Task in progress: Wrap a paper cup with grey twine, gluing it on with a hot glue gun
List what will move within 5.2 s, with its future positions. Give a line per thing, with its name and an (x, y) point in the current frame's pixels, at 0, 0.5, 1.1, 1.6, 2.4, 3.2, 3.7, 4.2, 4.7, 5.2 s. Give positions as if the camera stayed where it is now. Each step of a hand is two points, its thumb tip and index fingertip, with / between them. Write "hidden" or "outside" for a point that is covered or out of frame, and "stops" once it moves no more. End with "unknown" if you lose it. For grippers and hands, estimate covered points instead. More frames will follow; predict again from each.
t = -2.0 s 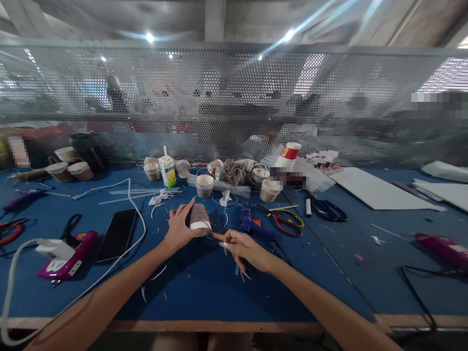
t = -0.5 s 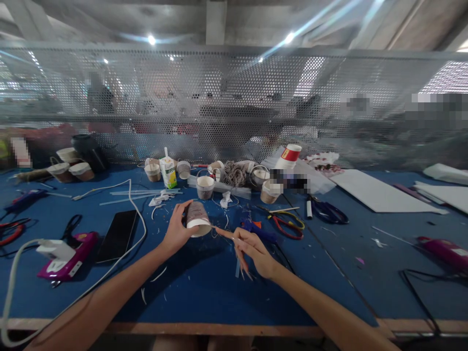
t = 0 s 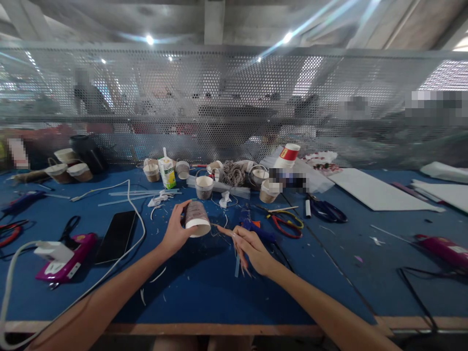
twine-wrapped paper cup: (197, 218) (202, 218) (204, 219) (206, 221) (206, 221) (203, 220) (203, 219) (204, 219) (205, 223) (205, 228)
grey twine strand: (215, 228) (227, 221) (225, 237) (225, 241) (225, 241) hidden hidden hidden hidden hidden
left hand: (212, 223)/(209, 201) (220, 227)/(213, 203) (225, 236)/(215, 204) (228, 238)/(216, 207) (228, 239)/(215, 206) (227, 238)/(212, 206) (224, 237)/(211, 205) (224, 237)/(212, 205) (227, 242)/(216, 205) (229, 251)/(222, 208)
right hand: (248, 232)/(255, 246) (270, 214)/(269, 220) (260, 235)/(259, 244) (254, 233)/(255, 247) (257, 231)/(256, 245) (257, 248)/(254, 255) (254, 251)/(256, 262) (261, 257)/(259, 263) (262, 244)/(258, 259) (252, 254)/(250, 263)

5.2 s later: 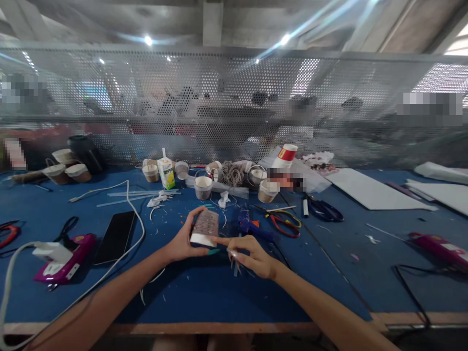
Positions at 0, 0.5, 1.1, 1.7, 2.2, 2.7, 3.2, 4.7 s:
twine-wrapped paper cup: (205, 228) (201, 223) (205, 227) (213, 232) (212, 233) (208, 224) (199, 214) (202, 215)
blue hot glue gun: (250, 226) (250, 226) (250, 226) (250, 226) (250, 226) (250, 226) (250, 226) (251, 211)
grey twine strand: hidden hidden hidden hidden hidden hidden (219, 232) (230, 253)
left hand: (228, 251)/(222, 208) (224, 245)/(213, 204) (220, 255)/(216, 207) (232, 250)/(225, 209) (230, 252)/(226, 212) (229, 240)/(220, 210) (221, 226)/(206, 201) (222, 230)/(211, 202)
right hand: (251, 253)/(249, 262) (251, 245)/(234, 235) (243, 250)/(249, 215) (243, 243)/(243, 213) (240, 246)/(239, 213) (241, 245)/(238, 221) (254, 235)/(248, 237) (261, 214)/(262, 216)

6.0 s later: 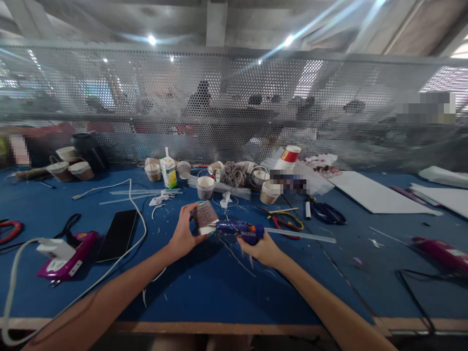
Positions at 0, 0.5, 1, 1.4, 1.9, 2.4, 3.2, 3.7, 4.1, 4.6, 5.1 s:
blue hot glue gun: (245, 230) (248, 227) (250, 225) stops
grey twine strand: (233, 254) (233, 254) (233, 254) (233, 254) (233, 254) (233, 254) (232, 227) (228, 230) (231, 219) (224, 254) (224, 254)

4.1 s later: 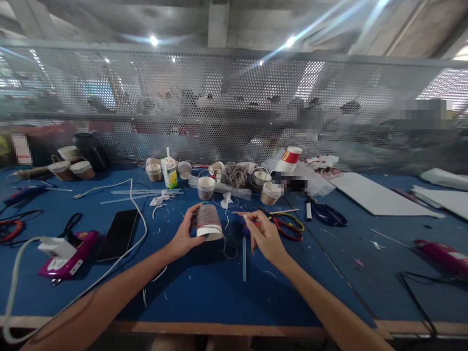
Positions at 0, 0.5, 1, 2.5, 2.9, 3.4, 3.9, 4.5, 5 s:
grey twine strand: (231, 219) (225, 254) (225, 254) (225, 254) (225, 254) (225, 254) (225, 254) (227, 239) (223, 245)
right hand: (261, 220)/(266, 226) (253, 244)/(257, 252) (259, 233)/(262, 249) (256, 234)/(256, 248) (267, 222)/(265, 242) (273, 216)/(271, 232) unknown

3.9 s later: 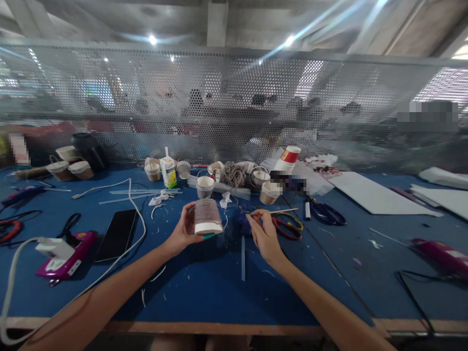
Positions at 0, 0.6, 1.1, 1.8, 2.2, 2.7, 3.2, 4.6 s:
twine-wrapped paper cup: (208, 217) (209, 220) (205, 218) (215, 231) (215, 231) (205, 218) (202, 213) (199, 212)
blue hot glue gun: (245, 224) (245, 224) (245, 224) (245, 224) (245, 224) (253, 231) (253, 218) (246, 231)
left hand: (223, 237)/(216, 202) (221, 237)/(218, 206) (219, 235)/(216, 206) (229, 255)/(228, 214) (230, 245)/(226, 210) (219, 227)/(210, 208) (215, 222)/(207, 203) (212, 221)/(207, 199)

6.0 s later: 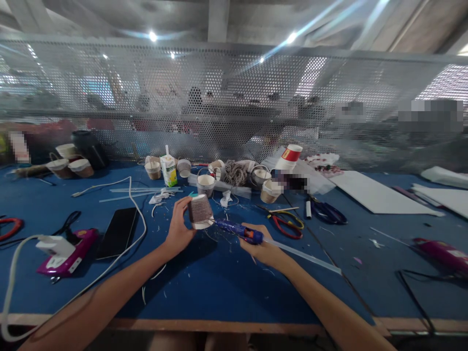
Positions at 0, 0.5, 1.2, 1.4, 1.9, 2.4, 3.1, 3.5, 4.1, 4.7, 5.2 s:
twine-wrapped paper cup: (201, 212) (200, 211) (199, 212) (200, 212) (204, 216) (209, 223) (208, 228) (206, 229) (205, 229) (205, 222) (206, 224)
blue hot glue gun: (242, 231) (245, 229) (250, 225) (253, 226) (259, 226) stops
grey twine strand: hidden hidden hidden hidden (219, 236) (225, 238) (225, 229) (223, 231) (220, 230) hidden hidden
left hand: (219, 221)/(209, 199) (218, 221)/(207, 198) (218, 220)/(208, 197) (218, 221)/(210, 198) (222, 227)/(211, 203) (224, 234)/(218, 207) (225, 233)/(225, 212) (220, 228)/(222, 213) (224, 230)/(222, 214) (225, 239)/(219, 203) (225, 239)/(220, 206)
right hand: (257, 237)/(265, 242) (259, 234)/(266, 240) (266, 233)/(272, 224) (270, 241)/(272, 217) (243, 240)/(253, 233) (247, 239)/(258, 235) (243, 229)/(256, 229) (241, 230)/(254, 233) (241, 230)/(251, 233) (261, 243)/(263, 239) (253, 252)/(251, 253)

